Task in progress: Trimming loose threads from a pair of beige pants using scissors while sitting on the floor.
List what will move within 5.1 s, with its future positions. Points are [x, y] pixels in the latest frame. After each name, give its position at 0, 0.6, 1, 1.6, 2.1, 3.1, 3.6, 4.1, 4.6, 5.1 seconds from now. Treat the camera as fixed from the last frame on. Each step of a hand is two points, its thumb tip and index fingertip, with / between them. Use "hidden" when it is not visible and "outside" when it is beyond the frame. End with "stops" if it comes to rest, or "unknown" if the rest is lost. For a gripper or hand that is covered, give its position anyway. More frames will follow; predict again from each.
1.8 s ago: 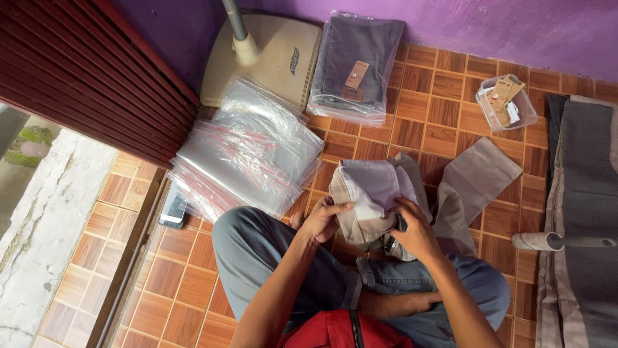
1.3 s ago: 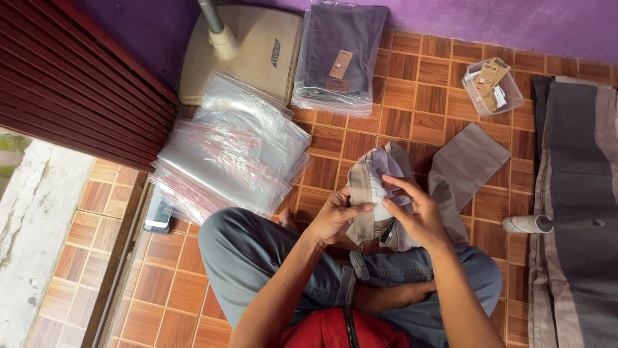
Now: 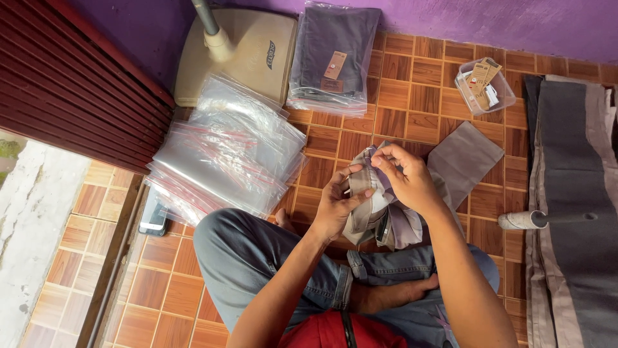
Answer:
black-handled scissors: [445, 327] [445, 327] [445, 327] [445, 327] [445, 327] [445, 327] [452, 332] [453, 331] [442, 257] [415, 226]
left hand: [375, 193]/[361, 166] [367, 192]/[356, 161] [374, 192]/[362, 162] [380, 186]/[361, 176] [374, 190]/[364, 180] [366, 194]/[374, 183] [366, 196]/[374, 181] [368, 198]/[377, 182] [372, 206]/[383, 190] [384, 210]/[397, 198]
right hand: [374, 159]/[371, 159] [364, 180]/[365, 163] [375, 169]/[374, 168] [371, 169]/[371, 169] [379, 173]/[379, 177] [428, 188]/[437, 175] outside/[470, 347] outside/[476, 337] [441, 281]/[458, 274] [417, 254]/[437, 244]

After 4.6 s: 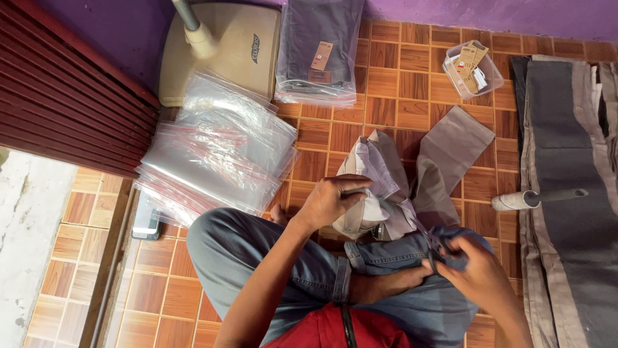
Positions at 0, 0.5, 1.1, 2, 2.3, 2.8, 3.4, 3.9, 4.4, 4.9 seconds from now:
black-handled scissors: [432, 245] [403, 216] [397, 211] [453, 261] [453, 318] [447, 307] hidden hidden hidden hidden
left hand: [359, 199]/[369, 182] [371, 202]/[384, 188] [370, 205]/[383, 192] [347, 203]/[345, 166] [335, 204]/[331, 164] [350, 206]/[350, 164] [347, 205]/[337, 163] [190, 190]/[158, 155] [364, 206]/[358, 193] [366, 204]/[361, 195]
right hand: [432, 268]/[448, 260] [406, 243]/[426, 232] [403, 231]/[413, 222] [451, 286]/[472, 258] outside/[474, 317] [397, 229]/[403, 203] [365, 192]/[362, 192] [363, 189]/[361, 189] [367, 190]/[365, 190] [376, 186]/[374, 184]

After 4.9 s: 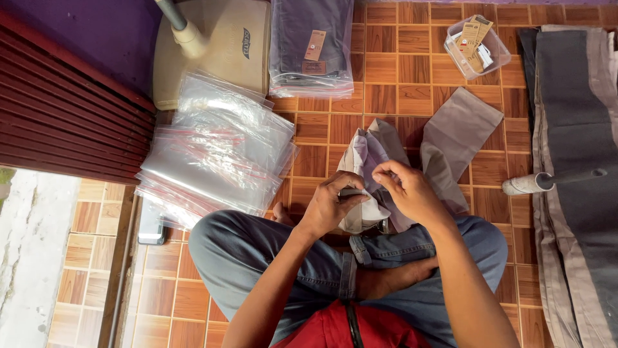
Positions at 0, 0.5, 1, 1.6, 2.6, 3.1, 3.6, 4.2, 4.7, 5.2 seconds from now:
beige pants: [382, 180] [383, 179] [386, 181] [385, 178] [371, 181] [360, 182] [374, 183] [385, 184] [390, 183] [390, 187]
black-handled scissors: hidden hidden hidden [467, 312] [425, 231] [363, 216] [365, 214] [393, 210] [470, 280] [472, 301]
left hand: [367, 200]/[360, 190] [365, 197]/[354, 186] [366, 197]/[372, 190] [361, 200]/[368, 186] [355, 203]/[362, 189] [351, 207]/[359, 192] [358, 206]/[366, 194] [364, 208]/[372, 191] [351, 204]/[353, 168] [346, 211]/[349, 170]
right hand: [376, 180]/[374, 178] [370, 184]/[371, 186] [373, 182]/[371, 185] [477, 335]/[497, 308] [438, 258]/[455, 246] [395, 233]/[414, 222] [398, 226]/[410, 218] [404, 219]/[417, 213] [466, 304]/[492, 277] [481, 320]/[493, 279]

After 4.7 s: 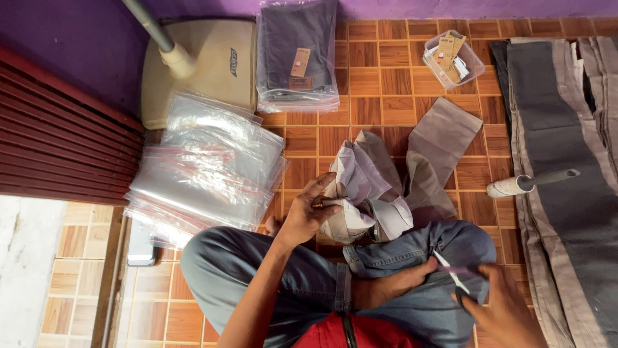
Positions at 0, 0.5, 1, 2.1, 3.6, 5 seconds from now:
beige pants: [373, 189] [373, 192] [363, 185] [356, 182] [362, 186] [349, 182]
black-handled scissors: [454, 276] [449, 298] stops
left hand: [337, 211]/[336, 176] [333, 219]/[333, 178] [217, 191]/[206, 181] [332, 208]/[327, 184] [339, 239]/[343, 214] [318, 184]/[325, 179]
right hand: [456, 300]/[477, 272] [470, 315]/[478, 274] [356, 219]/[364, 219] [381, 202]/[369, 188] [371, 175]/[372, 168] [362, 202]/[359, 172]

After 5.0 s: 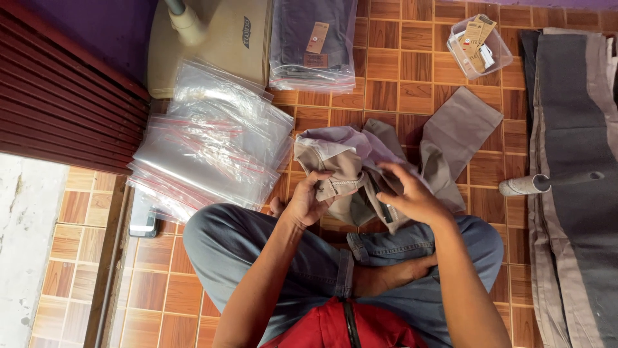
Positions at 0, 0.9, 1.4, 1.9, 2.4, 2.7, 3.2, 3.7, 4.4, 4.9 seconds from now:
beige pants: [367, 174] [403, 159] [364, 165] [427, 199] [376, 154] [369, 144] [403, 168] [367, 185] [381, 189] [380, 188]
left hand: [335, 172]/[342, 168] [336, 114]/[348, 109] [409, 162]/[406, 186] [368, 176]/[347, 95] [343, 85]/[342, 92] [340, 90]/[346, 105] [319, 170]/[331, 163] [347, 172]/[375, 169] [373, 177]/[381, 168] [370, 172]/[374, 158]
right hand: [378, 196]/[378, 164] [469, 141]/[463, 141] [425, 166]/[399, 162] [459, 170]/[454, 174] [504, 79]/[504, 64] [385, 176]/[397, 154] [496, 114]/[496, 118] [400, 177]/[405, 158] [426, 164]/[430, 165] [426, 162]/[430, 160]

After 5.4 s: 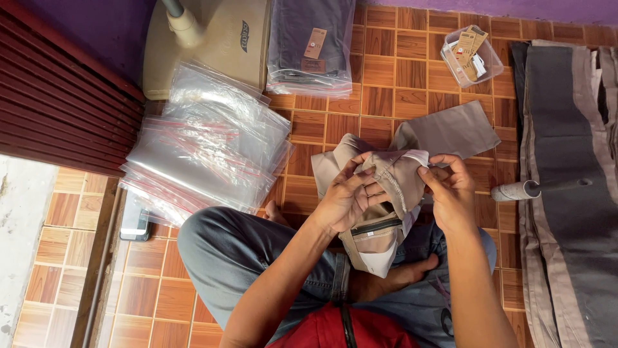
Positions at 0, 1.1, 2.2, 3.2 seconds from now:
beige pants: [379, 195] [380, 195] [393, 194] [395, 192]
left hand: [368, 172]/[371, 153] [400, 175]/[396, 143] [355, 162]/[348, 139] [388, 172]/[376, 141]
right hand: [421, 169]/[432, 161] [410, 174]/[415, 173] [382, 183]/[391, 163] [390, 169]/[398, 161]

